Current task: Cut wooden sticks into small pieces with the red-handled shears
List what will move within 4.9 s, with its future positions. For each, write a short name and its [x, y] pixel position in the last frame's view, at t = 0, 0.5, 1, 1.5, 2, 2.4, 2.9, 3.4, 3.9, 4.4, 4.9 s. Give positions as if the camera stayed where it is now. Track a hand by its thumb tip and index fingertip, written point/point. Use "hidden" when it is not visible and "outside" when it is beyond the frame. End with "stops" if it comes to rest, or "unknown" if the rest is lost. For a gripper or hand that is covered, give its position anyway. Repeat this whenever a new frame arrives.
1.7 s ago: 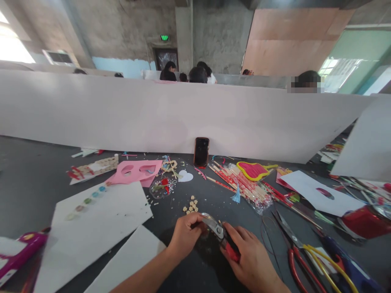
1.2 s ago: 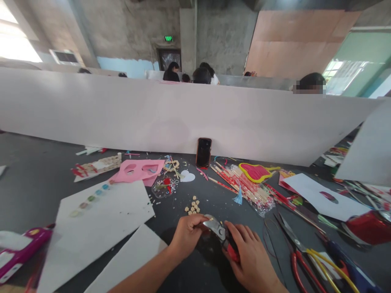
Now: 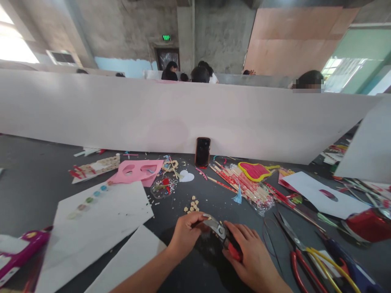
red-handled shears: [224, 237] [224, 239] [225, 236] [225, 237] [227, 237] [228, 239] [229, 240] [225, 240] [229, 244] [225, 241] [227, 241]
left hand: [205, 224]/[212, 227] [206, 226]/[214, 229] [209, 226]/[214, 226] [206, 226]/[216, 230] [207, 225]/[215, 230] [202, 226]/[213, 231] [201, 226]/[213, 230] [205, 226]/[210, 226] [206, 229]/[212, 235] [205, 226]/[211, 232] [203, 227]/[213, 231]
right hand: [227, 248]/[223, 223] [230, 248]/[224, 224] [234, 247]/[226, 224] [231, 247]/[225, 224] [232, 248]/[225, 227] [232, 249]/[226, 229] [233, 252]/[226, 229] [230, 259]/[226, 230] [232, 258]/[229, 231] [228, 249]/[224, 227] [230, 250]/[225, 231]

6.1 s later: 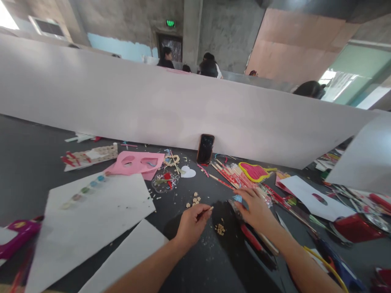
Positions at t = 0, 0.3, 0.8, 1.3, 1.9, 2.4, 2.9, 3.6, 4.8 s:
thin wooden stick: [209, 210] [212, 211] [212, 210] [206, 201] [219, 230] [242, 243] [246, 234] hidden hidden
narrow white foam sheet: [128, 259] [128, 259] [128, 259] [128, 259] [128, 259] [128, 259] [128, 259] [128, 259] [127, 284]
left hand: [210, 210]/[212, 214] [211, 210]/[214, 215] [210, 210]/[214, 214] [204, 200]/[210, 203] [217, 229]/[221, 216] [216, 231]/[214, 234] [213, 226]/[212, 225] [207, 214]/[205, 205] [183, 201]/[187, 184]
right hand: [237, 201]/[234, 192] [216, 167]/[218, 162] [211, 163]/[213, 160] [217, 178]/[217, 177] [226, 237]/[222, 224] [259, 255]/[251, 251] [260, 242]/[252, 232] outside/[218, 282] outside

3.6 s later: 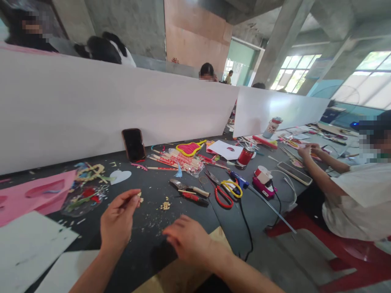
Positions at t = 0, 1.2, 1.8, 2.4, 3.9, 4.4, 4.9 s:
red-handled shears: [189, 192] [189, 192] [189, 192] [188, 191] [321, 183] [295, 185] [272, 186]
narrow white foam sheet: [70, 274] outside outside stops
left hand: [138, 197]/[137, 191] [77, 197]/[80, 179] [127, 221]/[128, 198] [131, 221]/[137, 206] [135, 224]/[138, 214] [135, 221]/[141, 212] [128, 212]/[128, 204]
right hand: [170, 239]/[162, 237] outside [209, 223]/[199, 222] [196, 192]/[197, 187] [331, 190]/[327, 199] unknown

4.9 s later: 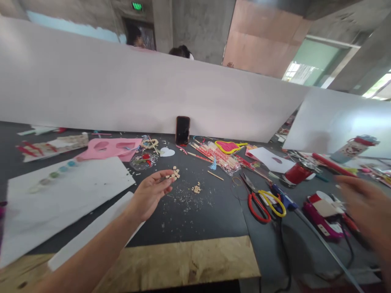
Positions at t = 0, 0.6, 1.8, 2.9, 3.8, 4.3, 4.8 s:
thin wooden stick: [216, 175] [213, 174] [213, 183] stops
left hand: [172, 179]/[173, 173] [169, 167]/[168, 163] [177, 180]/[183, 179] [176, 179]/[182, 177] [176, 179]/[182, 178] [178, 181]/[185, 175] [182, 180]/[177, 187]

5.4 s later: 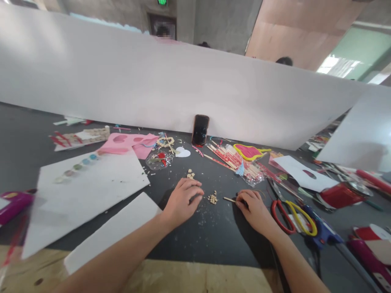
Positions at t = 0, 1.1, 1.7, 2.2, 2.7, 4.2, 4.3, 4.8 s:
blue hot glue gun: [321, 230] [321, 230] [325, 236] [330, 243] [371, 239] [212, 218] [209, 218] [206, 225]
left hand: [200, 195]/[204, 195] [203, 201]/[209, 200] [202, 201]/[208, 202] unknown
right hand: [239, 201]/[238, 203] [317, 236]/[325, 235] unknown

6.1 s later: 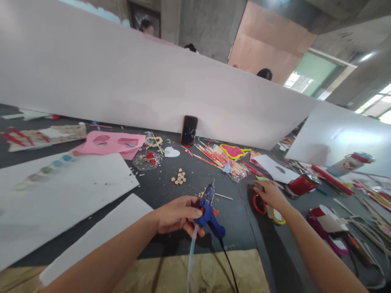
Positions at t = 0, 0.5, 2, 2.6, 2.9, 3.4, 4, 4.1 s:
blue hot glue gun: [208, 211] [207, 210] [206, 201] [234, 181] [236, 187] stops
narrow white foam sheet: [100, 237] [100, 237] [100, 237] [100, 237] [100, 237] [97, 240] [137, 244] [137, 244]
left hand: [203, 214]/[212, 211] [203, 215]/[209, 211] [204, 202]/[209, 205] [188, 185]/[191, 181] [194, 191]/[200, 188] [177, 167]/[175, 163] [177, 171]/[180, 167] [178, 178]/[182, 174]
right hand: [251, 188]/[251, 182] [255, 180]/[257, 176] [210, 226]/[209, 193] [239, 180]/[226, 185] [238, 187]/[228, 193] [235, 188]/[227, 196] stops

